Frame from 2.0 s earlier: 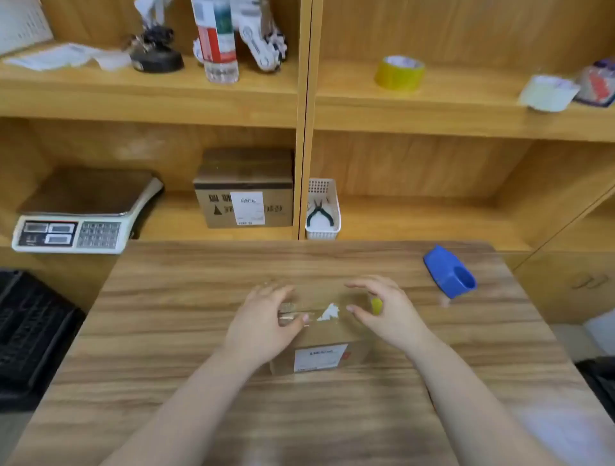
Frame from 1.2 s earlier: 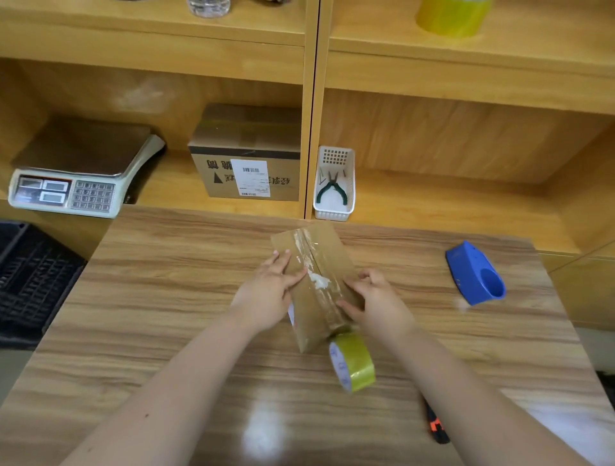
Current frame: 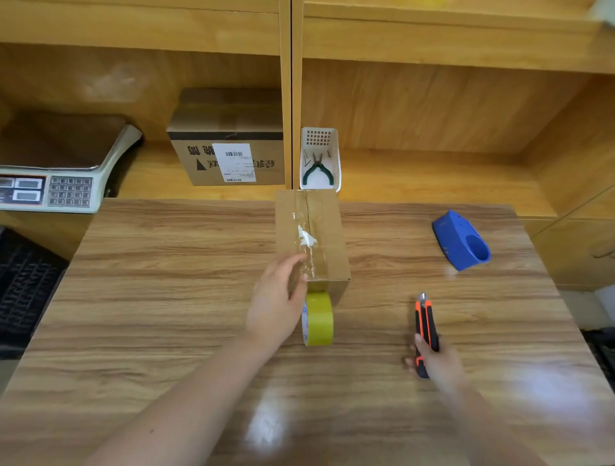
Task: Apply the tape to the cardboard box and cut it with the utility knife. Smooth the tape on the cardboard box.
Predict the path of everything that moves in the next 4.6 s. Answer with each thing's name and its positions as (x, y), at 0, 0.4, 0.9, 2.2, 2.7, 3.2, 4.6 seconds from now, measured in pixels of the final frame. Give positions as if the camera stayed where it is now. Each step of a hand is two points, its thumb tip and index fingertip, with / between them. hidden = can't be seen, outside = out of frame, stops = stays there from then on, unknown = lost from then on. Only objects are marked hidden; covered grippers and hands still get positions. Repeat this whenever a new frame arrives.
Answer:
yellow tape roll: (318, 319) (324, 320) (329, 330) (297, 346) (294, 344) (290, 346) (264, 368)
orange and black utility knife: (425, 333) (382, 287) (381, 297) (348, 314) (345, 317) (353, 327) (368, 390)
left hand: (305, 274)/(307, 254) (309, 304)/(314, 316) (327, 319)/(327, 335) (299, 324)/(300, 334) (296, 323)/(301, 329) (293, 328)/(292, 340) (304, 277)/(308, 248)
right hand: (415, 338)/(417, 340) (386, 315)/(380, 294) (388, 302)/(385, 303) (355, 321)/(363, 313) (356, 324)/(369, 320) (362, 335)/(373, 331) (315, 295)/(318, 265)

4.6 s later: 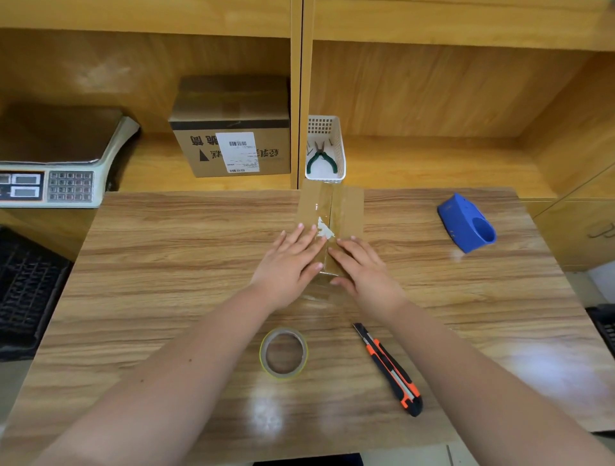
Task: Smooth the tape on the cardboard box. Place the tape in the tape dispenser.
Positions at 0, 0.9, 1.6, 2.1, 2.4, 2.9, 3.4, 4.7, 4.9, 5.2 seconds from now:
yellow tape roll: (283, 352) (283, 352) (283, 352) (288, 352) (296, 335) (317, 318) (330, 254) (436, 39) (441, 34) (433, 42)
left hand: (321, 262)/(323, 233) (331, 268)/(330, 229) (303, 284)/(306, 247) (282, 332)/(289, 321) (283, 313)/(288, 306) (303, 294)/(304, 288) (307, 232)/(304, 214) (416, 61)/(400, 72) (415, 70)/(405, 51) (415, 62)/(401, 55)
right hand: (332, 279)/(333, 250) (339, 275)/(339, 244) (348, 289)/(340, 260) (300, 374)/(304, 329) (306, 346)/(306, 315) (324, 306)/(324, 298) (340, 216)/(338, 220) outside outside outside

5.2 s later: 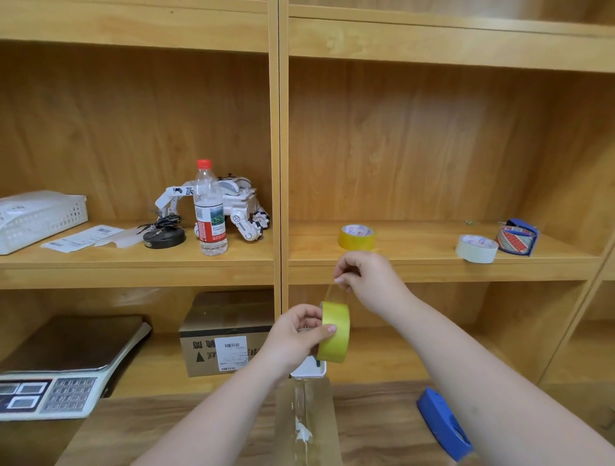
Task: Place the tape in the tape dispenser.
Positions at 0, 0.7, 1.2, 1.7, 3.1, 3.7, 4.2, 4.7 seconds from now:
yellow tape roll: (332, 331) (318, 361) (316, 385) (315, 391) (322, 395) (309, 397) (300, 377) (308, 364)
left hand: (334, 328)/(329, 320) (320, 326)/(306, 313) (319, 301)/(321, 303) (313, 303)/(313, 306) (304, 319)/(297, 308) (302, 320)/(301, 327) (301, 307)/(305, 326) (318, 339)/(314, 323)
right hand: (342, 279)/(338, 281) (323, 296)/(319, 299) (330, 293)/(330, 265) (328, 311)/(335, 289) (320, 323)/(317, 326) (316, 326)/(314, 332) (313, 303)/(313, 310) (323, 291)/(322, 298)

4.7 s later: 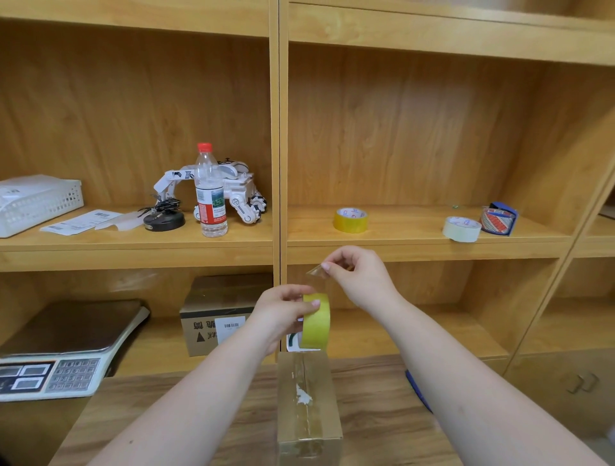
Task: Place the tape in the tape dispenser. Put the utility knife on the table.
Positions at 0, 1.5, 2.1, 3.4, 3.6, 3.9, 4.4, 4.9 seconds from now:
yellow tape roll: (315, 321) (328, 343) (358, 341) (481, 386) (480, 392) stops
blue tape dispenser: (416, 389) (416, 389) (416, 389) (416, 389) (416, 389) (416, 389) (436, 386) (433, 388)
left hand: (320, 306)/(315, 293) (326, 354)/(320, 318) (356, 349)/(354, 324) (477, 393)/(478, 360) (473, 397)/(477, 365) (468, 388)/(472, 361) (450, 395)/(444, 373) outside/(382, 443)
right hand: (325, 262)/(324, 268) (327, 312)/(332, 314) (390, 331)/(366, 313) (476, 387)/(491, 366) (474, 393)/(489, 372) (476, 398)/(489, 375) (462, 396)/(461, 377) outside/(408, 465)

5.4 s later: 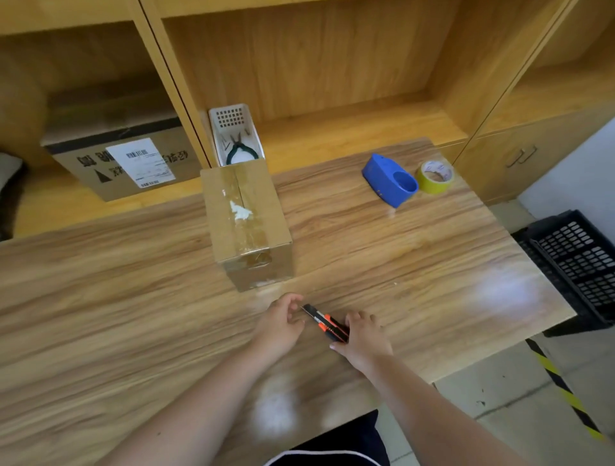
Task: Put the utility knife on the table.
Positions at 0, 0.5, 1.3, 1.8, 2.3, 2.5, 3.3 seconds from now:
orange and black utility knife: (332, 328) (331, 303) (329, 225) (342, 193) (376, 147) (382, 144) (374, 154)
left hand: (302, 322)/(304, 299) (323, 291)/(322, 285) (334, 238)/(338, 223) (334, 215)/(335, 202) (350, 194)/(344, 186) (355, 193)/(351, 188) (356, 199)/(349, 188)
right hand: (330, 342)/(347, 324) (322, 291)/(336, 285) (340, 218)/(331, 215) (340, 216)/(331, 194) (360, 193)/(350, 168) (367, 198)/(357, 176) (357, 208)/(358, 195)

